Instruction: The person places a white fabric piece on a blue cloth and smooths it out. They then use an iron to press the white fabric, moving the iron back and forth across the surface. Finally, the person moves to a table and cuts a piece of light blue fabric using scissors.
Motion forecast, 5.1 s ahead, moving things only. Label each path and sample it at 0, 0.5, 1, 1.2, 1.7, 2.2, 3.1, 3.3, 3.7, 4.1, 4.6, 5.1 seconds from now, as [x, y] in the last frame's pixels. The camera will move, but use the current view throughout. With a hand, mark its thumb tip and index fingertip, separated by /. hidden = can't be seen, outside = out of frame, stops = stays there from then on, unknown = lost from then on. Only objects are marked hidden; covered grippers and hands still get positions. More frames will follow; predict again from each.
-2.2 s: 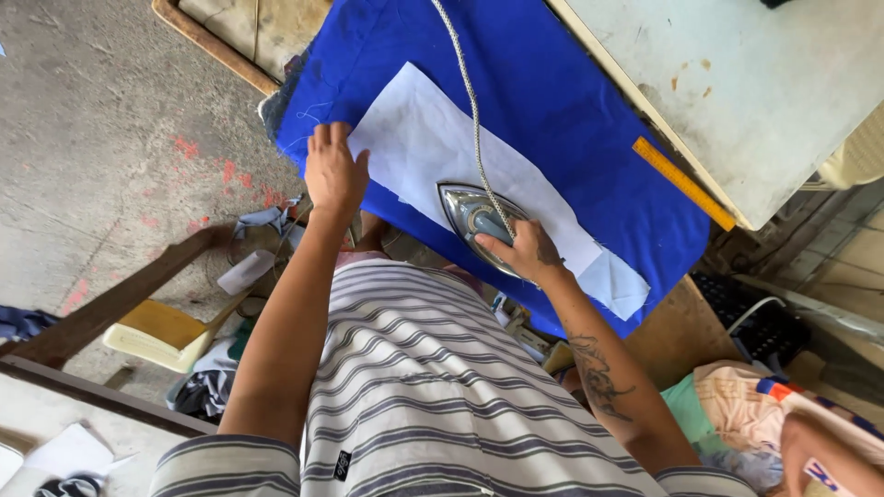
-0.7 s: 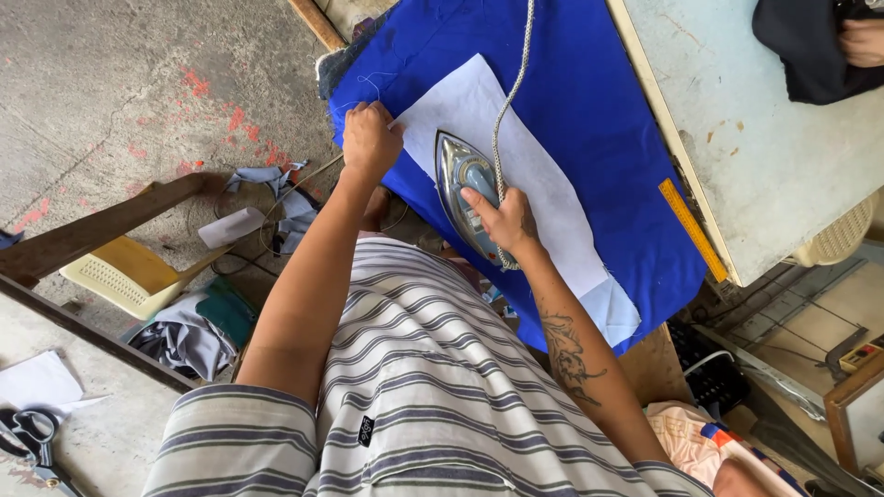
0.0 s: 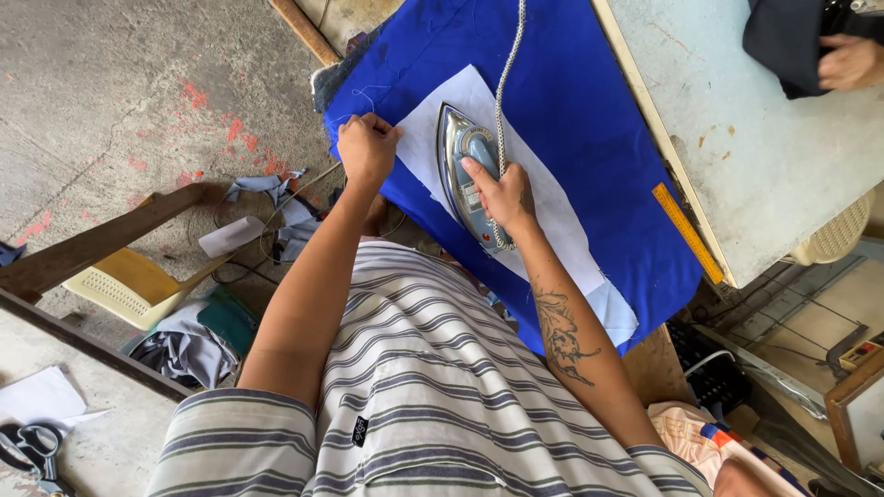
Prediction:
blue and chrome iron: [472, 171] [475, 145] [475, 128] [475, 131] [455, 121] [474, 124] [472, 127] [467, 127] [460, 121] [460, 127] [464, 129] [469, 127]
left hand: [400, 129]/[389, 135] [403, 127]/[386, 136] [312, 64]/[315, 80] [315, 55]/[333, 77] [320, 53]/[331, 80] [324, 58]/[332, 84] [323, 61]/[336, 85] [321, 60]/[334, 77] [320, 61]/[337, 82] [322, 64]/[336, 82] [325, 64]/[339, 84] [321, 58]/[335, 76]
right hand: [463, 160]/[477, 196] [467, 130]/[480, 170] [471, 110]/[480, 153] [475, 116]/[481, 161] [453, 111]/[459, 156] [483, 106]/[479, 150] [472, 115]/[484, 161] [466, 116]/[479, 160] [456, 122]/[499, 82] [446, 105]/[477, 87] [475, 65]/[493, 83] [464, 138]/[494, 122]

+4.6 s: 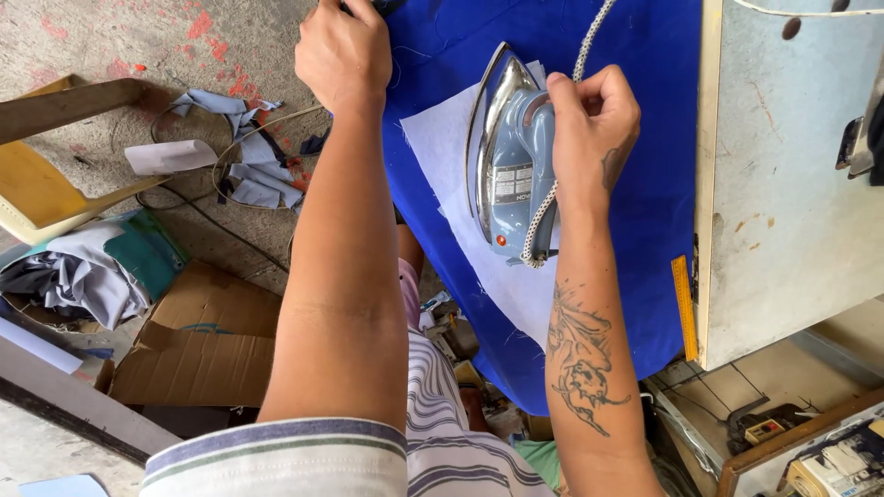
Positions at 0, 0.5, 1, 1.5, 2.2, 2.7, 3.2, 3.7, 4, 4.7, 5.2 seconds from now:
blue and chrome iron: [514, 156] [517, 151] [502, 180] [498, 175] [520, 176] [520, 195] [553, 154] [543, 188] [554, 128] [479, 251] [479, 264]
right hand: [556, 76]/[573, 110] [508, 165]/[550, 154] [499, 204]/[507, 219] [492, 198]/[510, 229] [512, 197]/[523, 228] [516, 218]/[521, 238] [549, 169]/[555, 201] [541, 207]/[546, 221] [554, 154]/[562, 173] [475, 286]/[484, 290] [477, 300]/[488, 300]

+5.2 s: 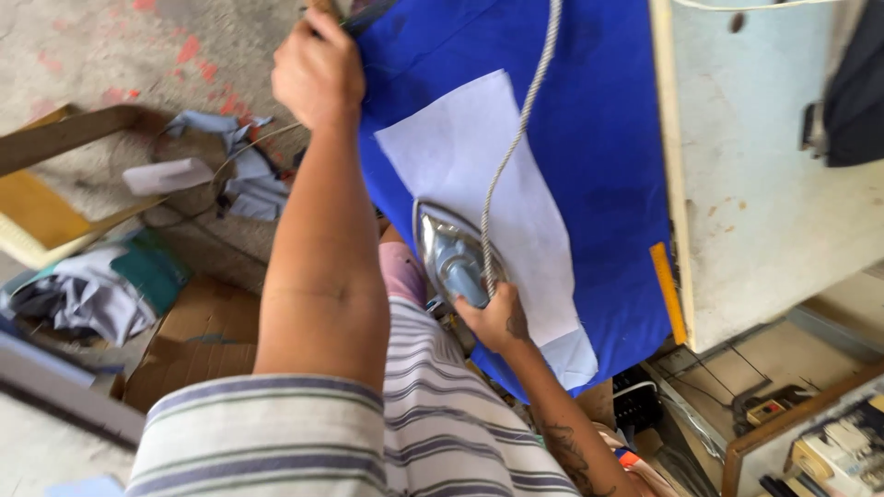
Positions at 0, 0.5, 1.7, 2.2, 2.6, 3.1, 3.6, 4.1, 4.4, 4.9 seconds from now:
blue and chrome iron: [459, 264] [470, 224] [499, 214] [524, 153] [504, 125] [480, 150] [477, 212] [501, 148] [518, 187] [526, 228]
left hand: [313, 16]/[327, 41] [324, 29]/[328, 54] [311, 11]/[324, 36] [310, 12]/[329, 48] [310, 14]/[327, 46] [311, 13]/[330, 37] [309, 14]/[324, 36] [311, 12]/[324, 30] [310, 12]/[325, 28] [310, 11]/[311, 23]
right hand: [458, 298]/[469, 298] [463, 240]/[470, 264] [493, 238]/[500, 266] [523, 173]/[533, 205] [508, 146]/[522, 180] [483, 169]/[495, 197] [474, 233]/[480, 250] [492, 170]/[505, 198] [506, 205]/[512, 237] [516, 245]/[521, 267]

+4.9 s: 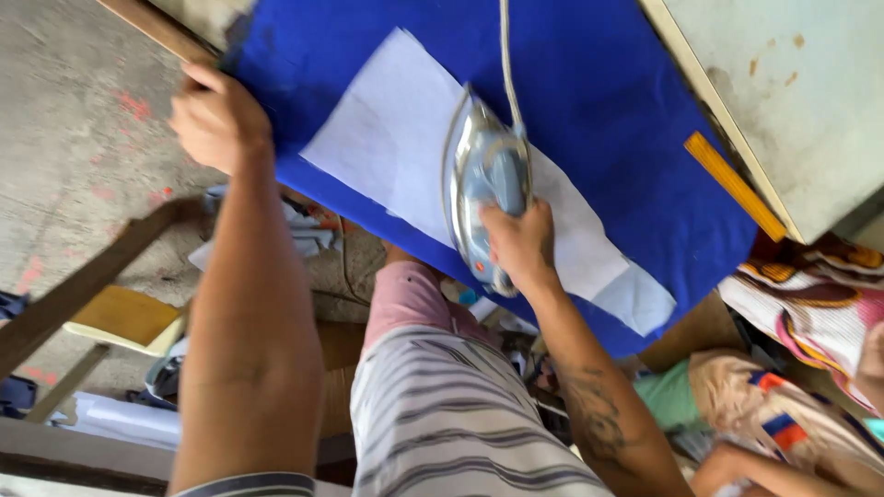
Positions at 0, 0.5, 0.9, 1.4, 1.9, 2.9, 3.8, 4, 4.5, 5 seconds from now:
blue and chrome iron: [488, 189] [496, 241] [541, 264] [577, 287] [606, 307] [629, 311] [566, 305] [584, 309] [518, 263] [549, 261]
white fabric piece with light blue end: [467, 179] [467, 179] [467, 179] [467, 179] [467, 179] [492, 197] [494, 203] [469, 189] [467, 183] [474, 188]
left hand: [185, 67]/[207, 75] [179, 69]/[222, 94] [180, 69]/[220, 90] [187, 68]/[219, 79] [187, 71]/[221, 82] [337, 105]/[313, 106] [365, 108]/[346, 100] [333, 90]/[315, 82] [356, 96]/[332, 82] [364, 94]/[337, 80]
right hand: [485, 211]/[497, 235] [495, 270]/[504, 283] [531, 287]/[531, 302] [568, 298]/[572, 310] [604, 315]/[608, 325] [619, 322]/[629, 356] [558, 313]/[564, 347] [573, 318]/[578, 354] [507, 281]/[507, 318] [547, 263]/[539, 302]

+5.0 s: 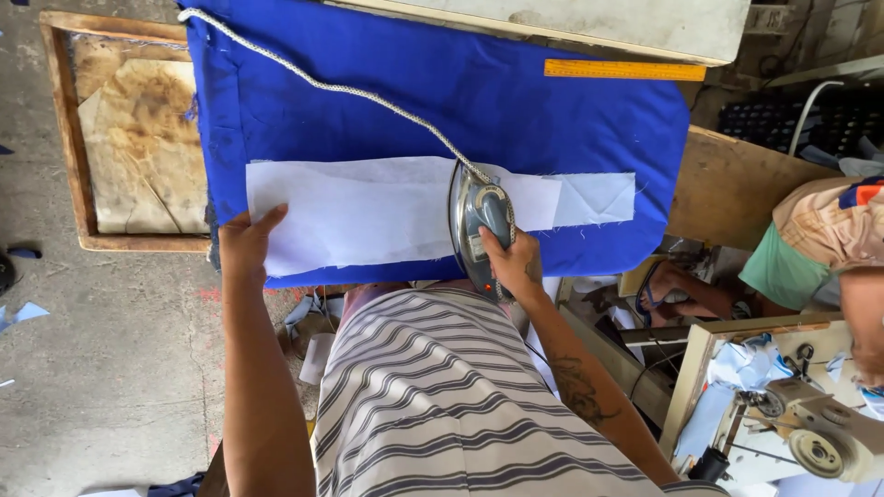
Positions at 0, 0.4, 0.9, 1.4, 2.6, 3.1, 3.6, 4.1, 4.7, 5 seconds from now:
blue and chrome iron: [482, 228] [515, 227] [553, 203] [573, 191] [454, 241] [373, 262] [370, 269] [336, 253] [350, 231] [387, 256]
left hand: [293, 207]/[278, 208] [297, 206]/[283, 208] [296, 214]/[279, 210] [304, 266]/[301, 270] [347, 267]/[339, 272] [260, 273]/[277, 284] [253, 272]/[277, 287] [247, 277]/[279, 286] [249, 275]/[278, 283] [250, 270]/[280, 283]
right hand: [482, 231]/[496, 260] [517, 231]/[529, 252] [555, 207]/[563, 226] [577, 195]/[591, 215] [467, 262]/[498, 254] [392, 282]/[415, 269] [383, 288]/[408, 281] [347, 266]/[373, 259] [354, 239]/[376, 245] [394, 272]/[419, 257]

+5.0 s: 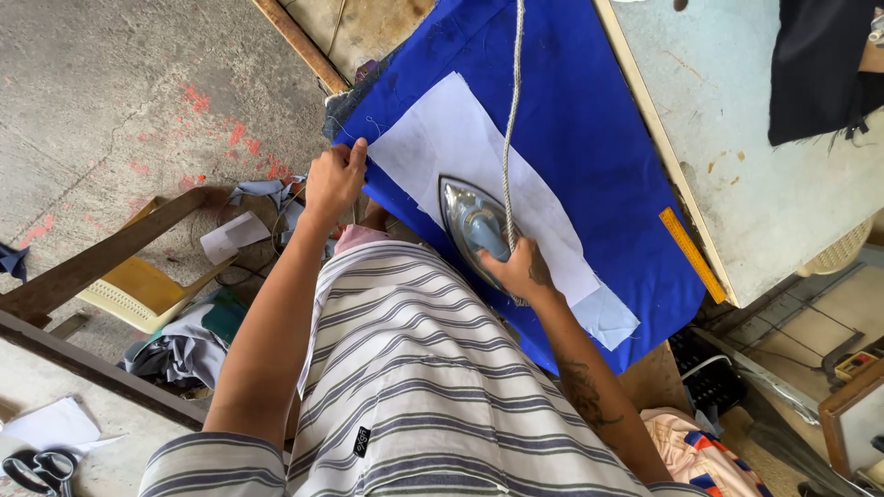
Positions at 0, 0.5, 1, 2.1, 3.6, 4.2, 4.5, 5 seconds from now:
blue and chrome iron: [479, 233] [455, 182] [488, 159] [475, 244] [507, 241] [494, 225] [480, 185] [462, 143]
white fabric piece with light blue end: [497, 207] [497, 207] [497, 207] [497, 207] [508, 217] [520, 216] [509, 224] [509, 224]
left hand: [359, 138]/[362, 170] [361, 135]/[362, 170] [383, 138]/[364, 139] [396, 150]/[385, 148] [423, 118]/[424, 104] [420, 121]/[419, 102] [407, 138]/[396, 120] [391, 149]/[384, 136]
right hand: [478, 251]/[499, 255] [454, 201]/[474, 212] [488, 173]/[492, 192] [467, 269]/[490, 274] [505, 259]/[512, 263] [493, 245]/[503, 255] [474, 198]/[487, 214] [462, 158]/[471, 172]

